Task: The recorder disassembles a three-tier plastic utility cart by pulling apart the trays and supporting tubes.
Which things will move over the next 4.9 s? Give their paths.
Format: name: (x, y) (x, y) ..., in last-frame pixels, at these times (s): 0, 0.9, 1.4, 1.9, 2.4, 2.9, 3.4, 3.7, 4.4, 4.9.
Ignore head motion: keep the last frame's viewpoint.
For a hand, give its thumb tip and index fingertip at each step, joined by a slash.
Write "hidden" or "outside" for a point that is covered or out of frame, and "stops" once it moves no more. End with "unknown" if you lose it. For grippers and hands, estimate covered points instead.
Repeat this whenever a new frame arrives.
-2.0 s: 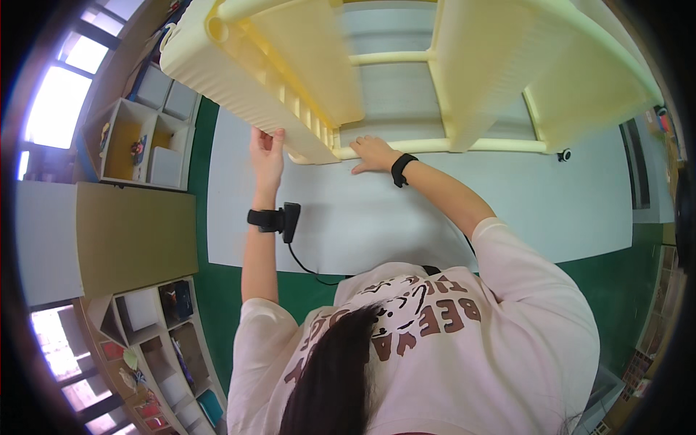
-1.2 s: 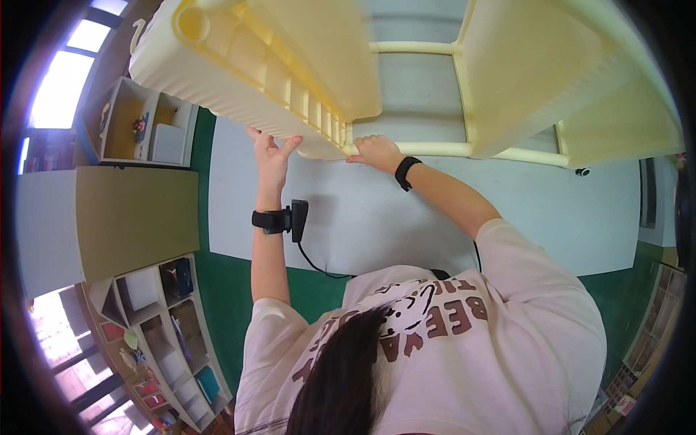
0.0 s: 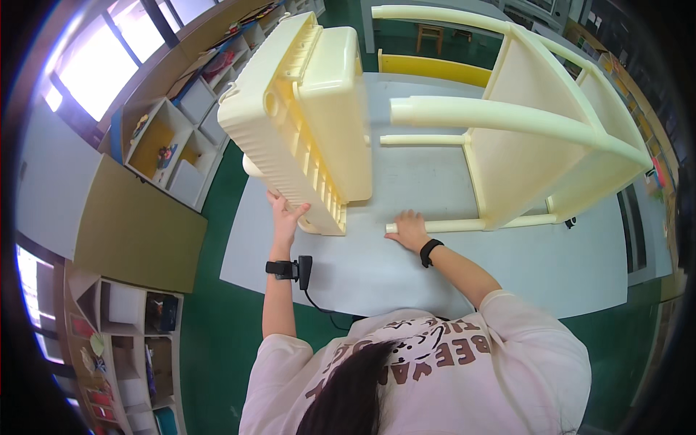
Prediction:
cream plastic tray with drawer: (299, 125) (325, 137) (339, 156) (334, 164) (336, 163) (335, 163) (335, 166) (338, 164) (338, 167) (334, 162)
cream U-shaped cart handle: (250, 166) (250, 192) (283, 168) (285, 169) (286, 169) (290, 167) (287, 175) (288, 170) (237, 138) (249, 163)
left hand: (311, 201)/(299, 183) (309, 212)/(293, 198) (325, 211)/(320, 199) (321, 212)/(316, 203) (248, 211)/(230, 201) (252, 192)/(241, 193) (255, 200)/(255, 197) (251, 198)/(250, 198) (231, 178)/(228, 183) (217, 223)/(211, 220)
right hand: (387, 235)/(401, 222) (337, 166)/(358, 127) (388, 187)/(384, 182) (391, 198)/(381, 198) (387, 201)/(374, 202) (390, 193)/(393, 198) (399, 196)/(397, 202) (400, 197)/(398, 202) (398, 201)/(398, 206) (374, 198)/(374, 202)

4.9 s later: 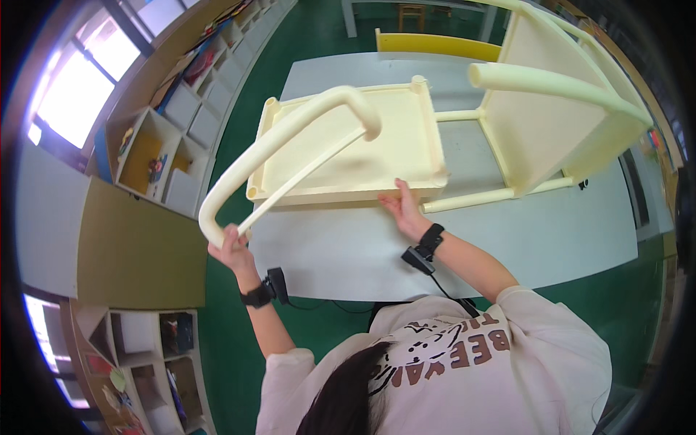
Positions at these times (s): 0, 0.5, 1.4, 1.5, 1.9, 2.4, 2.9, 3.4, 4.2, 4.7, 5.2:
cream plastic tray with drawer: (348, 144) (339, 117) (342, 107) stops
cream U-shaped cart handle: (277, 147) (309, 186) (330, 211) (334, 204) (353, 187) (394, 177) stops
cream plastic cart frame with trays: (544, 114) (544, 114) (544, 114) (544, 114) (544, 114) (544, 114) (502, 102) (498, 88) (509, 93) (506, 109) (509, 112)
cream plastic support tube: (544, 83) (544, 83) (544, 83) (544, 83) (544, 83) (544, 83) (544, 83) (488, 42) (509, 50) (524, 58) (488, 50)
left hand: (232, 227)/(225, 224) (251, 264)/(251, 269) (293, 253)/(292, 255) (294, 246)/(294, 247) (310, 226)/(316, 231) (321, 253)/(297, 245) (542, 146)/(564, 86) (488, 44)/(495, 36) (499, 56)/(496, 49) (515, 77)/(510, 64) (482, 62)/(481, 49)
right hand: (396, 176)/(393, 181) (364, 145)/(357, 149) (422, 147)/(416, 150) (446, 153)/(439, 155) (518, 211)/(516, 208) (633, 164)/(643, 147) (614, 100)/(618, 94) (621, 104)/(622, 101) (623, 107)/(623, 100) (556, 89)/(560, 63) (559, 85)/(561, 65)

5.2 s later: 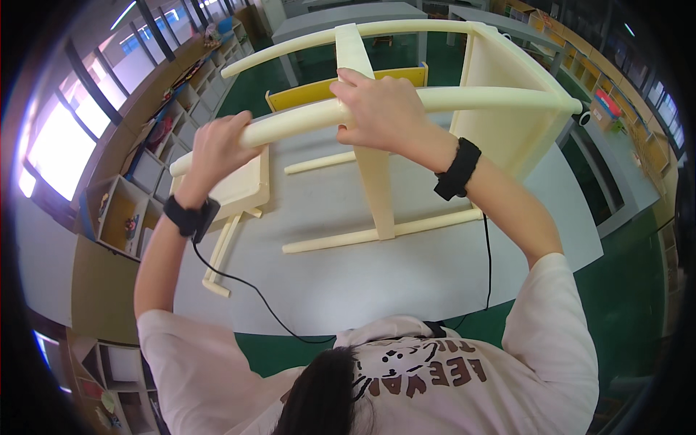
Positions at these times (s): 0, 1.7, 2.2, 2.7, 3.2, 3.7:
cream plastic support tube: (261, 130) (259, 133) (229, 163) (277, 231) (282, 225) (267, 225)
left hand: (259, 145)/(252, 134) (212, 163)/(203, 161) (182, 200)/(180, 192) (250, 262)/(242, 252) (261, 254)/(256, 244) (298, 244)/(289, 225)
right hand: (353, 126)/(353, 97) (350, 123)/(345, 97) (353, 126)/(347, 96) (355, 111)/(350, 85) (361, 116)/(354, 84) (356, 120)/(354, 83)

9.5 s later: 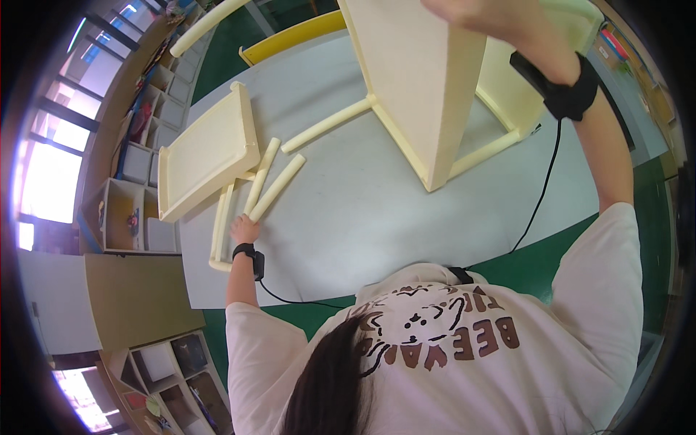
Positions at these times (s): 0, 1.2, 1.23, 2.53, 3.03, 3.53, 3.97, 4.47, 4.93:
cream plastic cart frame with trays: (419, 82) (381, 28) (377, 26) (382, 30) (387, 28) stops
cream plastic support tube: (276, 188) (251, 171) stops
cream plastic support tube: (207, 24) (207, 24) (207, 24) (252, 6) (251, 2) (245, 13) (242, 16) (237, 20) (239, 22)
left hand: (258, 220)/(247, 216) (315, 89)/(309, 70) (310, 69)/(305, 51) (219, 56)/(218, 55) (220, 57)/(214, 56) (194, 63)/(192, 58) (195, 73)/(193, 66) (192, 98)/(189, 89) (195, 98)/(192, 91)
right hand: outside (435, 62)/(409, 7) (434, 63)/(409, 8) (449, 66)/(413, 14) (451, 61)/(415, 12) (454, 60)/(420, 12) (452, 61)/(418, 12) (471, 61)/(435, 10) (468, 62)/(432, 11)

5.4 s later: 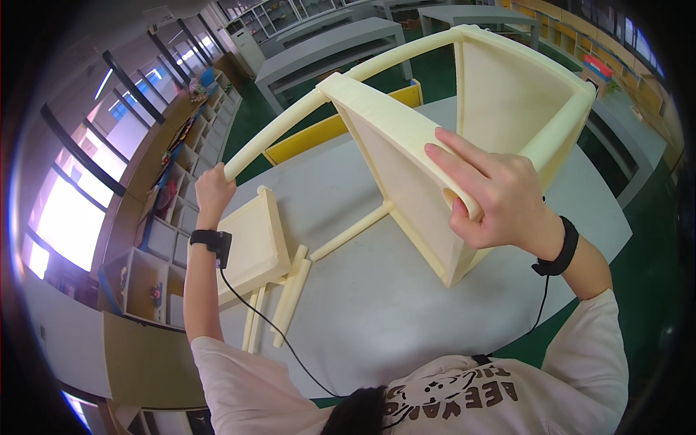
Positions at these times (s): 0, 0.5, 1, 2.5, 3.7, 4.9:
cream plastic cart frame with trays: (411, 179) (410, 180) (410, 183) (425, 209) (434, 198) (436, 182)
cream plastic support tube: (270, 133) (269, 136) (270, 143) (300, 274) (291, 299) (293, 305)
left hand: (228, 175)/(223, 172) (233, 191)/(230, 189) (240, 205)/(237, 203) (283, 304)/(274, 301) (307, 331)/(288, 316) (464, 272)/(455, 265)
right hand: (472, 195)/(441, 151) (476, 195)/(444, 150) (482, 197)/(449, 151) (492, 168)/(448, 130) (460, 188)/(450, 141) (537, 141)/(543, 126)

